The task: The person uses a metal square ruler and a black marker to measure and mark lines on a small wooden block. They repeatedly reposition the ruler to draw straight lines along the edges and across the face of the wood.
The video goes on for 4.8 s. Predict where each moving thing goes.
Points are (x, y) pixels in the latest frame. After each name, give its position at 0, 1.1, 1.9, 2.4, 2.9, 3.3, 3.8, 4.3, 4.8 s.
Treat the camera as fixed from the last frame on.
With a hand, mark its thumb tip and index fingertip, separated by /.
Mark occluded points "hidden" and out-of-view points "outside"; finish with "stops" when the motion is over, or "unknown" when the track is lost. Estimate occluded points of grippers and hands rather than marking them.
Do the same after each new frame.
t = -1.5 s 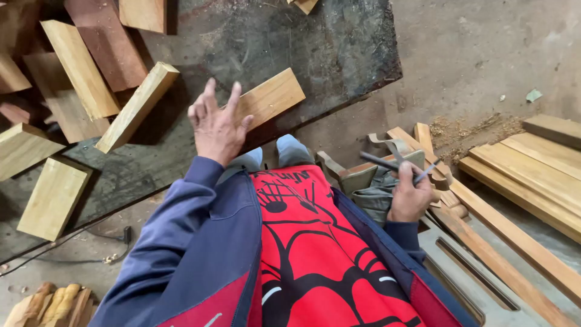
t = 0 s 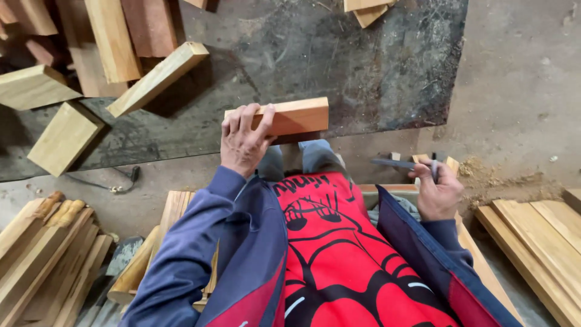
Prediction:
small wooden block: (277, 117) (284, 92) (287, 82) (286, 82) (285, 82) (285, 83) (285, 83) (283, 76) (278, 90)
metal try square with black handle: (409, 163) (308, 89) (310, 81) (309, 81) (310, 81) (310, 81) (310, 82) (308, 82) (306, 92)
pen with black ends: (434, 167) (337, 111) (338, 107) (338, 107) (338, 105) (338, 106) (338, 106) (364, 89) (325, 101)
left hand: (276, 136)/(273, 109) (290, 80)/(289, 72) (289, 73)/(291, 67) (289, 72)/(291, 66) (288, 72)/(290, 67) (289, 72)/(290, 67) (289, 73)/(291, 67) (290, 73)/(289, 69) (289, 80)/(287, 78)
right hand: (419, 162)/(419, 160) (324, 104)/(329, 98) (326, 102)/(329, 97) (325, 102)/(329, 97) (325, 100)/(329, 97) (325, 101)/(329, 97) (325, 101)/(329, 98) (356, 85)/(343, 85) (323, 103)/(323, 94)

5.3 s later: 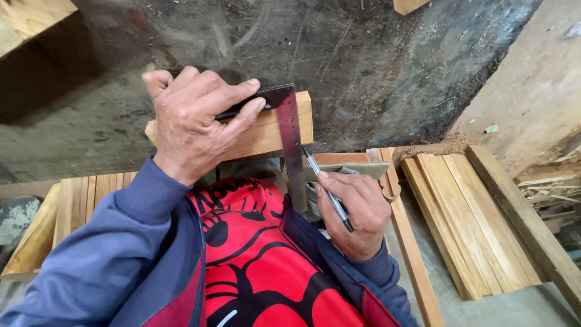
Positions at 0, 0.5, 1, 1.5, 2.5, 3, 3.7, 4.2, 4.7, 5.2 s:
small wooden block: (241, 132) (243, 136) (246, 185) (238, 121) (220, 109) (222, 107) (223, 107) (225, 106) (221, 110) (220, 111)
metal try square with black handle: (290, 124) (290, 125) (399, 249) (464, 198) (280, 75) (280, 74) (282, 74) (284, 70) (283, 79) (283, 76)
pen with black ends: (327, 188) (335, 147) (389, 213) (440, 276) (325, 161) (325, 161) (327, 161) (349, 171) (333, 165) (342, 165)
left hand: (260, 93)/(257, 89) (259, 95)/(259, 91) (339, 307)/(360, 279) (255, 161)/(265, 107) (261, 153)/(282, 129) (266, 155)/(284, 127) (269, 154)/(287, 122) stops
right hand: (320, 186)/(320, 179) (312, 126)/(313, 121) (376, 279)/(375, 235) (413, 236)/(424, 232) (288, 141)/(284, 139) (289, 142)/(287, 141) (287, 144)/(286, 137) (331, 143)/(316, 127) (316, 157)/(325, 142) (327, 154)/(333, 142)

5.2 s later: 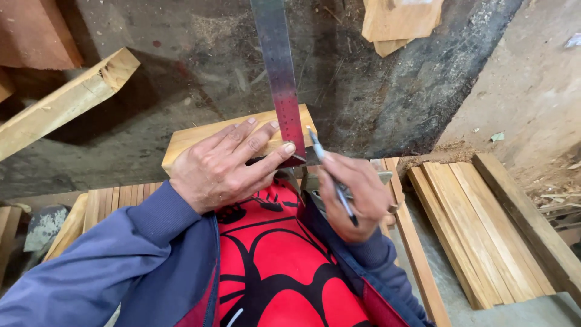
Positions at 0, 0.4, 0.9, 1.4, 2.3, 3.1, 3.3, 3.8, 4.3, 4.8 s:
small wooden block: (241, 138) (239, 140) (247, 158) (235, 146) (256, 140) (262, 134) (253, 124) (246, 120) stops
metal try square with black handle: (288, 112) (287, 113) (311, 127) (506, 245) (417, 161) (273, 113) (273, 109) (270, 107) (274, 109) (275, 109)
pen with black ends: (333, 178) (325, 186) (349, 192) (475, 269) (399, 217) (304, 141) (306, 144) (308, 146) stops
left hand: (278, 168)/(289, 148) (277, 170)/(289, 148) (278, 201)/(269, 129) (270, 165)/(224, 155) (278, 166)/(260, 127) (277, 172)/(281, 128) (270, 152)/(277, 126) (265, 141)/(277, 125) stops
right hand: (321, 170)/(326, 161) (301, 162)/(292, 166) (325, 169)/(318, 160) (490, 247)/(479, 259) (399, 194)/(401, 186) (283, 133)/(280, 131) (286, 136)/(281, 131) (286, 135)/(283, 134) (290, 138)/(282, 130) (293, 140)/(283, 131)

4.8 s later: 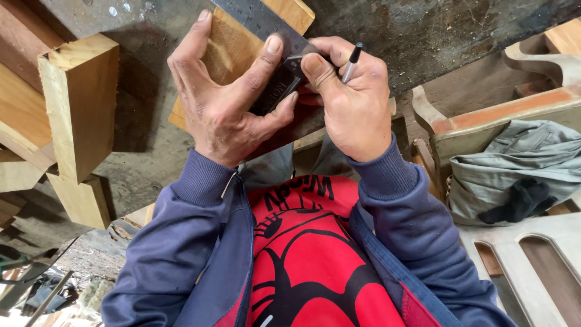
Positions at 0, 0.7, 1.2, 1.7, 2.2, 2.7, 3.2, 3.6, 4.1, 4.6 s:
small wooden block: (238, 58) (237, 59) (237, 60) (235, 59) (203, 71) (200, 82) (212, 83) (204, 85) (195, 90) (226, 97)
metal try square with black handle: (265, 24) (262, 23) (263, 24) (260, 22) (226, 3) outside (233, 2) (238, 4) outside hidden
pen with black ends: (350, 65) (349, 66) (349, 66) (348, 65) (428, 52) (251, 8) (313, 73) (328, 46) (525, 189) hidden
left hand: (290, 82)/(275, 41) (288, 82)/(274, 40) (289, 81)/(273, 41) (286, 83)/(273, 43) (267, 82)/(254, 43) (252, 70)/(246, 39) (277, 86)/(259, 50) (271, 84)/(251, 47) (243, 128)/(124, 55) (224, 117)/(207, 107)
right hand: (305, 58)/(297, 55) (304, 59)/(297, 53) (303, 60)/(295, 54) (303, 58)/(296, 57) outside/(397, 37) (241, 5)/outside (291, 64)/(278, 63) (294, 57)/(300, 70) outside/(534, 2) unknown

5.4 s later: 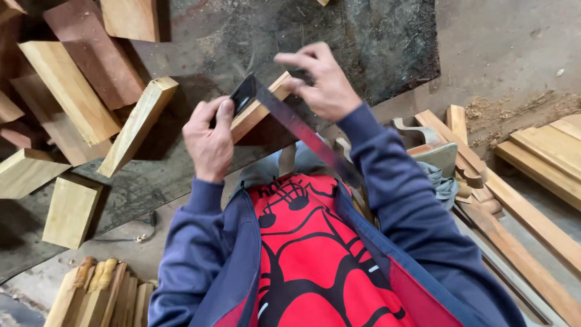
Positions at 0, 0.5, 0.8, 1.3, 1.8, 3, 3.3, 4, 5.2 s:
small wooden block: (254, 113) (259, 112) (265, 109) (267, 108) (266, 110) (267, 108) (267, 107) (267, 107) (251, 106)
metal try square with black handle: (275, 105) (283, 107) (288, 107) (292, 105) (292, 103) (291, 102) (291, 102) (291, 103) (283, 98)
pen with black ends: (380, 110) (322, 75) (324, 71) (323, 71) (325, 73) (391, 94) (379, 112) (375, 113) (308, 102)
left hand: (226, 102)/(232, 101) (240, 102)/(242, 94) (251, 100)/(250, 94) (259, 99)/(254, 89) (259, 97)/(254, 88) (259, 97)/(254, 89) (259, 96)/(254, 87) (260, 97)/(255, 88) (252, 94)/(246, 84)
right hand: (287, 82)/(278, 58) (291, 83)/(292, 66) (291, 78)/(292, 77) (291, 79)/(294, 79) (293, 78)/(296, 79) (413, 84)/(380, 87) (402, 94)/(361, 105) (390, 95)/(359, 106) (295, 104)/(292, 93)

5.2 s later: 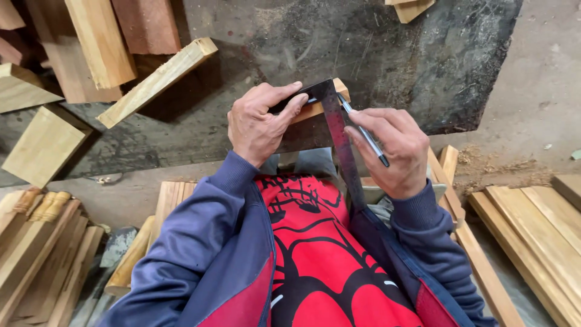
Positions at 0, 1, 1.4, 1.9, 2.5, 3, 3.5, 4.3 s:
small wooden block: (298, 111) (305, 105) (308, 107) (283, 119) (294, 123) (297, 100) (309, 94) (313, 90)
metal try square with black handle: (334, 114) (335, 109) (336, 109) (435, 195) (393, 184) (324, 106) (335, 99) (337, 99)
pen with black ends: (364, 131) (367, 108) (368, 101) (387, 150) (407, 199) (379, 145) (369, 122) (371, 121)
left hand: (302, 96)/(300, 85) (303, 93)/(301, 82) (304, 93)/(302, 83) (381, 244)/(394, 216) (305, 160)/(289, 120) (290, 97)/(293, 88) (303, 91)/(304, 83) (305, 91)/(305, 83)
right hand: (349, 128)/(351, 116) (366, 86)/(358, 75) (347, 88)/(346, 85) (398, 203)/(392, 214) (395, 182)/(382, 175) (353, 128)/(369, 115) (348, 111)/(353, 105) (349, 109)/(353, 102)

